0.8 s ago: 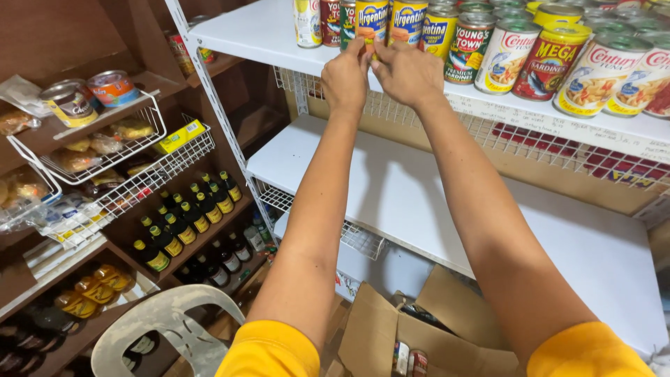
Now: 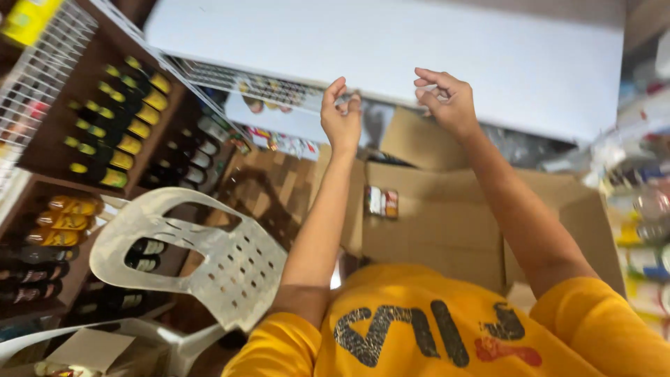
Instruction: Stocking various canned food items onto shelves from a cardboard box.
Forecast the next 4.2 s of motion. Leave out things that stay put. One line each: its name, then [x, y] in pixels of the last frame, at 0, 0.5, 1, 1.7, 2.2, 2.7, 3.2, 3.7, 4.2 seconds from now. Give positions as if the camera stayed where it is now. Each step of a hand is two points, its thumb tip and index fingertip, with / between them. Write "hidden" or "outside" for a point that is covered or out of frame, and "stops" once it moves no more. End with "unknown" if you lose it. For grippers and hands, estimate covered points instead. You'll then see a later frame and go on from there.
red Young's Town sardine can: [390, 203] [390, 203] [390, 203] [412, 197] [407, 196] [409, 196] [415, 155] [404, 96] outside
left hand: [355, 97]/[343, 78] [391, 181]/[391, 177] [393, 205]/[394, 203] [410, 214]/[403, 191] [402, 194]/[403, 197] [415, 198]/[410, 194] [421, 169]/[412, 155] [411, 115]/[392, 93] outside
right hand: [420, 93]/[417, 70] [439, 170]/[436, 160] [412, 211]/[396, 190] [413, 206]/[425, 188] [418, 195]/[412, 199] [421, 194]/[419, 189] [431, 163]/[425, 151] [423, 109]/[417, 87] outside

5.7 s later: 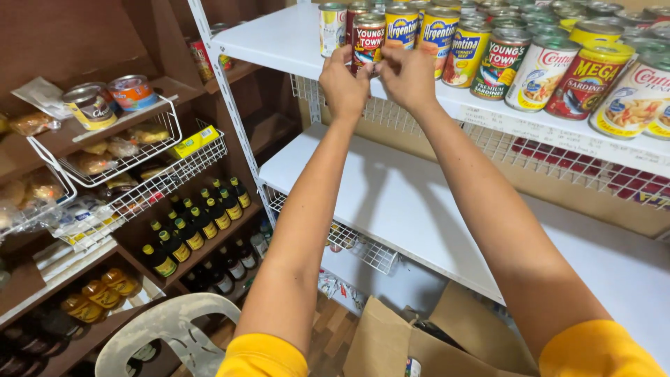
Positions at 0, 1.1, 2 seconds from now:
red Young's Town sardine can: [367, 45] [360, 31] hidden
left hand: [368, 64]/[348, 46] [358, 58]/[345, 43] [365, 101]/[355, 73]
right hand: [378, 66]/[382, 49] [370, 80]/[366, 56] [379, 117]/[374, 81]

